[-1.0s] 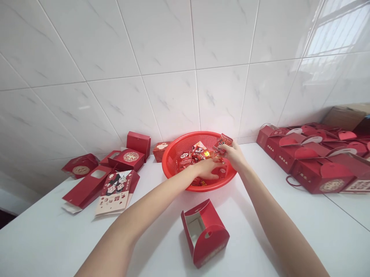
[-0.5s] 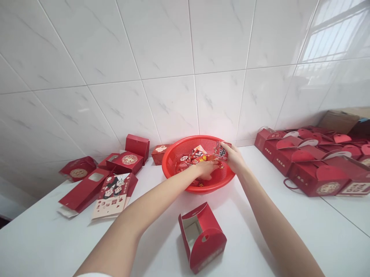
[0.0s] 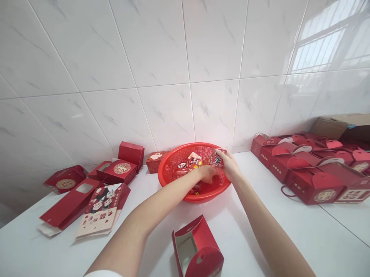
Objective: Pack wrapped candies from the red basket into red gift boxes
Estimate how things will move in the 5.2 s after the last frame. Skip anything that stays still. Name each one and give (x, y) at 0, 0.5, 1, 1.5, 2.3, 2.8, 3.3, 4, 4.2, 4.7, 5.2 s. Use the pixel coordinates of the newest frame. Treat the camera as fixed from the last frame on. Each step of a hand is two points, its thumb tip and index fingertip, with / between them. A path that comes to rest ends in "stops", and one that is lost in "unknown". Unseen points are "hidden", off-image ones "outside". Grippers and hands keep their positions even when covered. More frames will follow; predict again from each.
red gift box with rounded flaps: (198, 250) (198, 250) (198, 250) (198, 250) (202, 251) (199, 238) (206, 237) (217, 246) (216, 246) stops
handful of red wrapped candies: (217, 158) (216, 159) (216, 158) (206, 175) (215, 227) (217, 215) (215, 216) (210, 240) (210, 234) (210, 218) outside
red wrapped candy: hidden (204, 150) (201, 147) (185, 169) (184, 246) hidden hidden (206, 257) (206, 257) (206, 257) hidden
left hand: (210, 181)/(219, 180) (209, 155)/(207, 150) (209, 146)/(206, 143) (192, 175)/(191, 161) (191, 256)/(200, 249) (179, 256)/(169, 270) (203, 267)/(207, 250) outside/(210, 258) outside/(213, 232) outside/(212, 202) outside/(209, 202)
right hand: (214, 149)/(215, 150) (213, 150)/(214, 151) (210, 152)/(210, 152) (203, 172)/(196, 168) (214, 225)/(209, 226) (216, 211)/(213, 209) (216, 212)/(211, 210) (212, 245)/(212, 244) (214, 236)/(214, 233) (208, 216)/(214, 216) (204, 214)/(207, 211)

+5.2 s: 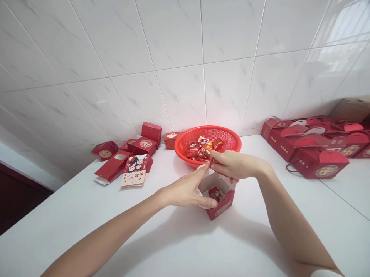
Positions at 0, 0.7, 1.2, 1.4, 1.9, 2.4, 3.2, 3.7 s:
red gift box with rounded flaps: (219, 197) (214, 197) (207, 202) (198, 202) (192, 204) (196, 203) (196, 205) (195, 201)
left hand: (220, 207)/(217, 164) (206, 200)/(203, 163) (192, 210)/(193, 181) (187, 213)/(188, 181) (185, 198)/(183, 173) (190, 205)/(193, 196) (193, 212)/(196, 199) (192, 213)/(199, 199)
right hand: (213, 169)/(215, 168) (218, 183)/(213, 170) unknown

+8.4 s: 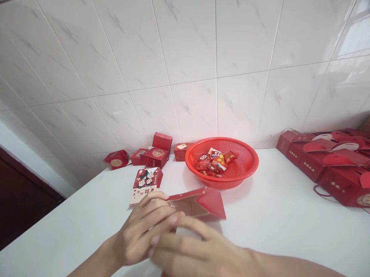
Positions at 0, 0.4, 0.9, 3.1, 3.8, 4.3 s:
tall red gift box with window: (192, 211) (198, 230) (202, 211) (212, 199) stops
left hand: (170, 222)/(181, 224) (184, 215)/(190, 220) (192, 199)/(195, 202) (215, 175)/(219, 163) (212, 172)/(219, 159) (215, 169)/(222, 157)
right hand: outside (191, 210)/(198, 212) (221, 170)/(218, 175) (233, 176)/(223, 163) (229, 175)/(223, 159) (219, 172)/(215, 165)

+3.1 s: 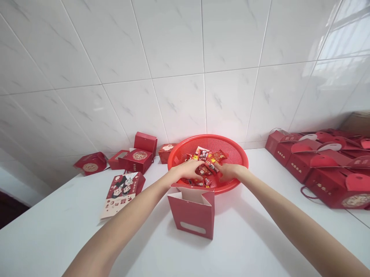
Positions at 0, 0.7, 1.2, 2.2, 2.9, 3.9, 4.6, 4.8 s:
red plastic basket: (208, 163) (209, 168) (205, 162) (209, 156) (206, 155) (199, 150) stops
small orange-red wrapped candy: hidden hidden hidden (212, 165) (212, 164) (222, 199) stops
left hand: (202, 180)/(207, 166) (199, 177)/(207, 163) (202, 174)/(209, 161) (190, 159)/(188, 144) (188, 163)/(193, 160) (193, 188)/(198, 185) (200, 204)/(204, 212) (197, 204)/(203, 211)
right hand: (221, 181)/(212, 165) (217, 180)/(211, 163) (206, 177)/(202, 169) (209, 165)/(213, 170) (208, 165)/(213, 169) (215, 203)/(219, 208) (215, 207)/(221, 213) (215, 206)/(221, 211)

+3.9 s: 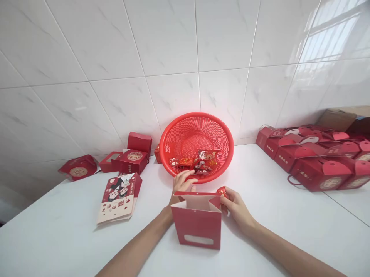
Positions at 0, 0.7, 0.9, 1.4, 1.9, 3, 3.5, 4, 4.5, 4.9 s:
small orange-red wrapped candy: (222, 192) (220, 194) (222, 194) (230, 190) (233, 192) hidden (235, 190) (234, 190) (233, 189) (242, 188)
pink and gold wrapped candy: hidden hidden hidden hidden hidden hidden hidden hidden (210, 170) (227, 187)
left hand: (193, 184)/(198, 181) (200, 199)/(204, 205) (198, 199)/(204, 204) (198, 195)/(201, 196) (184, 191)/(184, 190) (181, 193)/(181, 194) (195, 176)/(202, 168) (192, 170)/(198, 165) (211, 169)/(209, 166) (226, 189)/(225, 184)
right hand: (215, 196)/(219, 200) (216, 199)/(221, 204) (216, 198)/(221, 203) (224, 191)/(223, 196) (227, 191)/(227, 195) unknown

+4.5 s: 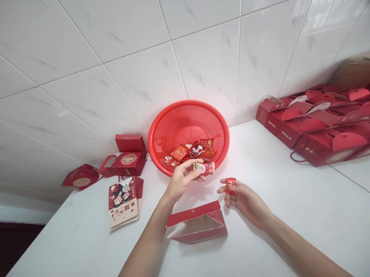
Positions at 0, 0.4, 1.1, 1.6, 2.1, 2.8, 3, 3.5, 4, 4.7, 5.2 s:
red plastic basket: (188, 139) (188, 139) (188, 139) (195, 151) (188, 151) stops
small orange-red wrapped candy: (231, 183) (239, 182) (246, 185) (245, 186) (245, 186) (245, 186) (246, 186) (247, 186) (248, 186) (243, 194) (245, 190)
pink and gold wrapped candy: (204, 168) (223, 182) (228, 187) (227, 189) (227, 190) (226, 189) (227, 189) (226, 186) (230, 187) (227, 187) (232, 197)
red and white patterned candy: hidden hidden hidden hidden (201, 162) (199, 155) (198, 155) (197, 160) (194, 152) (217, 176) (230, 191)
left hand: (204, 169)/(203, 162) (222, 186)/(222, 177) (203, 168)/(199, 164) (205, 177)/(201, 173) (204, 170)/(206, 162) (204, 160)/(201, 150) (203, 161)/(199, 145) (205, 163)/(205, 159) (197, 152)/(193, 146) (224, 181)/(228, 170) (201, 164)/(206, 165)
right hand: (228, 186)/(222, 183) (229, 182)/(232, 188) (230, 183)/(235, 189) (228, 185)/(233, 189) (228, 186)/(233, 191) (229, 185)/(230, 187) (229, 185)/(229, 186) (230, 186)/(225, 178) (229, 183)/(230, 185) (234, 177)/(224, 180) (229, 187)/(224, 184)

